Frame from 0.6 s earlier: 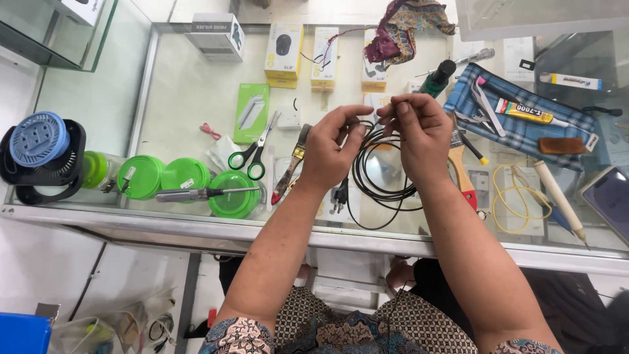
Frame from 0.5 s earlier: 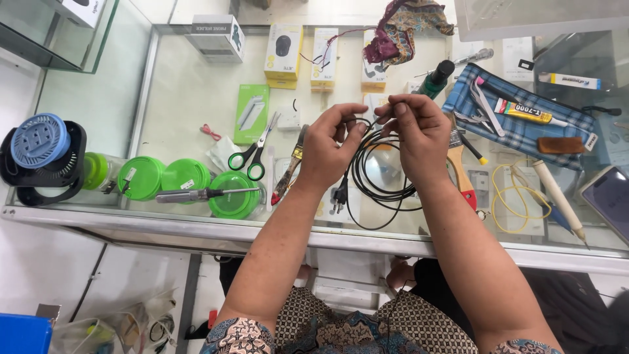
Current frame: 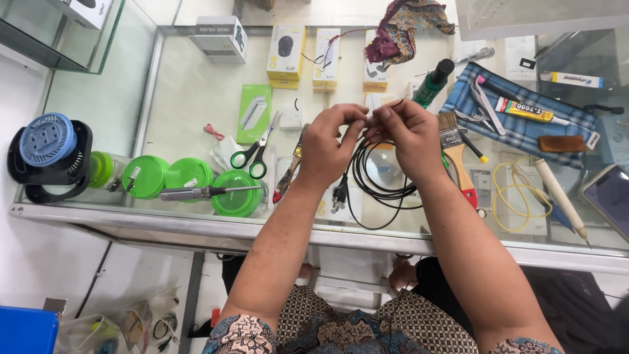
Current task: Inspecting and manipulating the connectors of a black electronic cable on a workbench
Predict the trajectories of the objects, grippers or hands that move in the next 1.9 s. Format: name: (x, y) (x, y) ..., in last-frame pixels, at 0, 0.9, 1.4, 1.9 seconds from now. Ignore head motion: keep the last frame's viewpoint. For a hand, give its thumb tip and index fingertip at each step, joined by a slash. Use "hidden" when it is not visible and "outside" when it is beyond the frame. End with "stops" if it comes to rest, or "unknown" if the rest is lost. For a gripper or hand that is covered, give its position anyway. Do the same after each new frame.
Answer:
short thin black wire: (358, 120) (334, 148) (319, 132) (320, 127)
short thin black wire: (389, 108) (394, 107) (383, 110) (364, 112)
left hand: (363, 119)/(364, 118) (332, 150)/(334, 146) (316, 134)/(318, 131) (314, 125)/(312, 128)
right hand: (383, 110)/(376, 113) (386, 110)/(378, 113) (379, 114)/(369, 120) (355, 139)/(354, 132)

